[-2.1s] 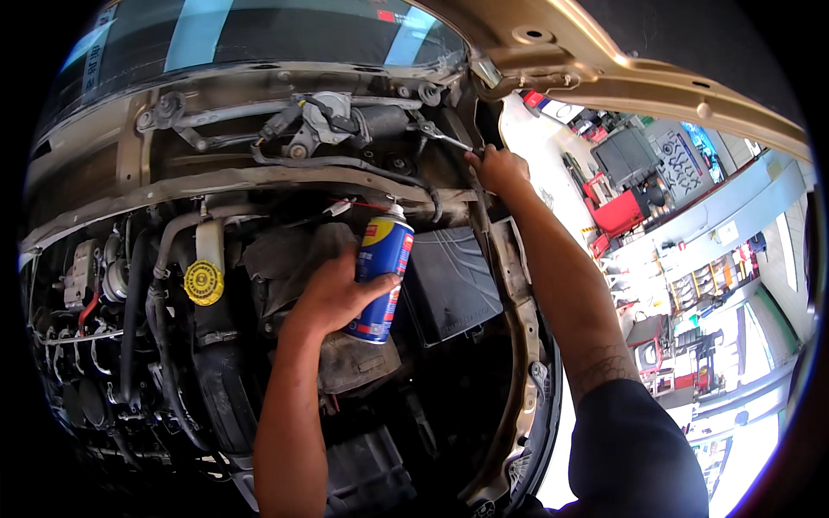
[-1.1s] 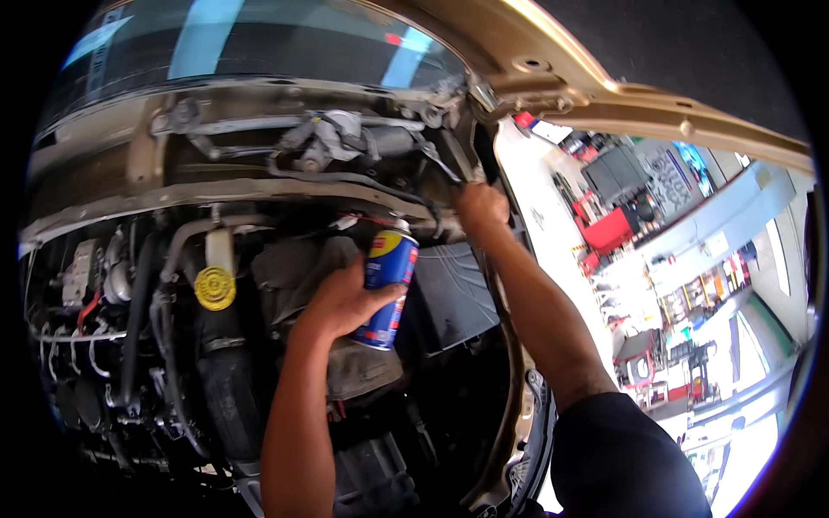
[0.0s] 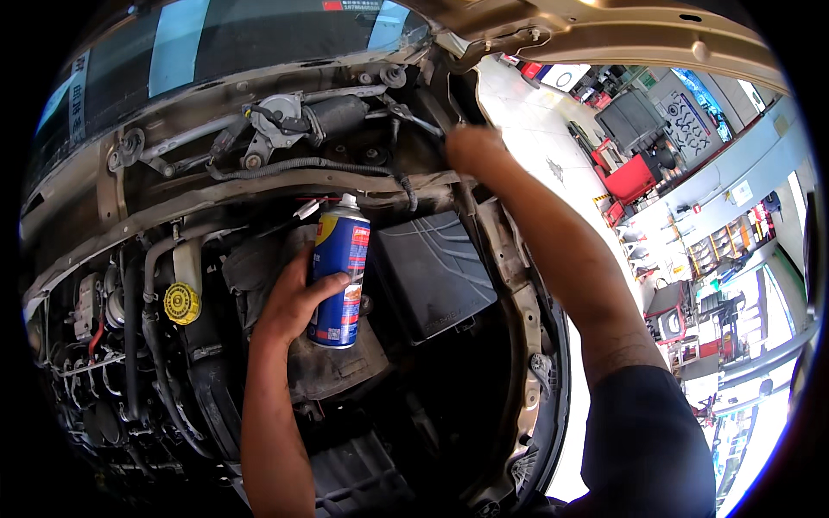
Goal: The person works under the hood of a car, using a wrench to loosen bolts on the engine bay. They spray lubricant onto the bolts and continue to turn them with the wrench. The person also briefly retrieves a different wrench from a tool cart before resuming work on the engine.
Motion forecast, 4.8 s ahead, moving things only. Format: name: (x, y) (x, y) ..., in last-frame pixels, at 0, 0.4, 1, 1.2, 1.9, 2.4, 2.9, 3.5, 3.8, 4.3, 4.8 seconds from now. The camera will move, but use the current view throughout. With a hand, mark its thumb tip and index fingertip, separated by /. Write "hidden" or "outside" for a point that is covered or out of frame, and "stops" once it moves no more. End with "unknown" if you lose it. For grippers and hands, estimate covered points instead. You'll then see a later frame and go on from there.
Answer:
blue lubricant spray can with red straw: (338, 275) (336, 274) (338, 271) (367, 286) (470, 195) (461, 184) stops
ratchet wrench with black handle: (430, 128) (430, 116) (373, 238) (316, 252) (333, 293) (317, 288) stops
left hand: (345, 280)/(335, 244) (343, 276)/(333, 242) (313, 306)/(341, 239) (337, 319)/(340, 258) (355, 268)/(356, 234) (333, 277)/(345, 242) stops
right hand: (455, 154)/(460, 152) (444, 123)/(464, 136) (399, 264)/(398, 283) (374, 291)/(379, 288) (479, 169)/(504, 124) (443, 155)/(464, 117) (440, 156)/(462, 125) stops

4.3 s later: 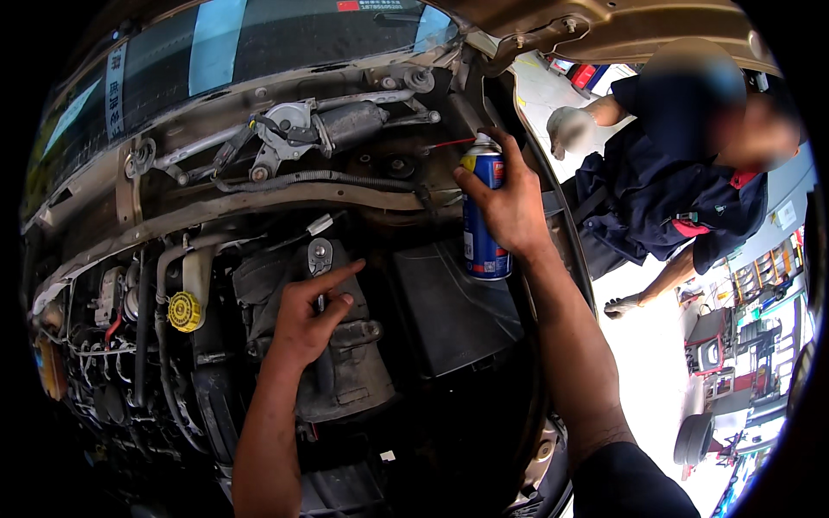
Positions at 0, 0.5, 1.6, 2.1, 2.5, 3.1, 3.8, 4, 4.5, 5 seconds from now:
blue lubricant spray can with red straw: (484, 211) (487, 210) outside (341, 404) (279, 381) (152, 197) (177, 186) (171, 187) stops
ratchet wrench with black handle: (321, 308) (321, 311) hidden hidden outside hidden hidden hidden outside (578, 487)
left hand: (346, 304)/(358, 266) (345, 304)/(358, 266) outside unknown
right hand: (462, 172)/(488, 135) (464, 172)/(490, 135) (637, 513)/(670, 466) (317, 399)/(308, 293) (267, 367)/(249, 303) (157, 188)/(187, 133) (187, 202)/(219, 143) (192, 321)/(189, 278) outside (560, 500)/(550, 491)

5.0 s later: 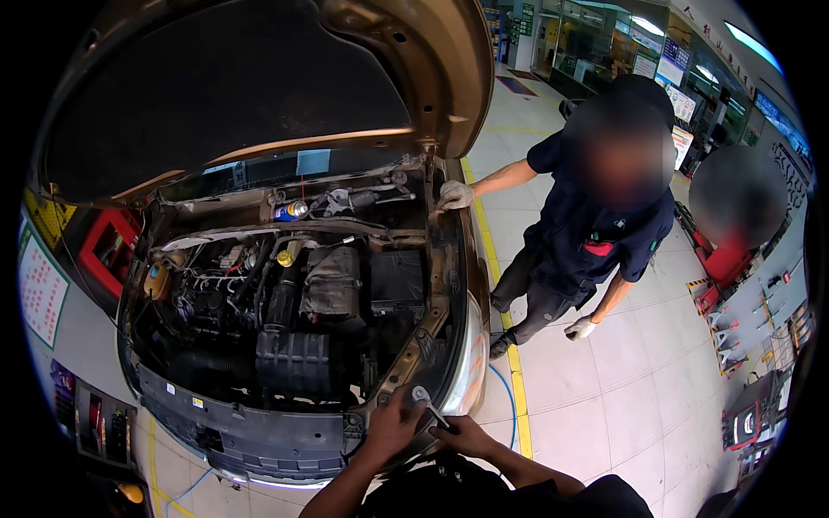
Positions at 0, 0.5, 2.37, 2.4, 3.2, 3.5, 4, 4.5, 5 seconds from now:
ratchet wrench with black handle: (442, 420) (352, 401) (423, 206) (422, 207) (417, 207) (416, 206) (420, 205) (425, 206) (430, 203)
left hand: (420, 406)/(408, 387) (344, 364)/(340, 364) (327, 360)/(324, 341) (326, 359)/(324, 340) (320, 356)/(322, 339) (321, 355)/(321, 339) (327, 353)/(324, 338) (327, 355)/(327, 342) (295, 355)/(290, 343)
right hand: (431, 431)/(434, 431) (369, 410)/(373, 409) (426, 215)/(433, 215) (426, 216)/(433, 215) (418, 218)/(425, 213) (420, 217)/(425, 210) (424, 220)/(426, 203) (424, 211)/(433, 205) (425, 210)/(442, 209)

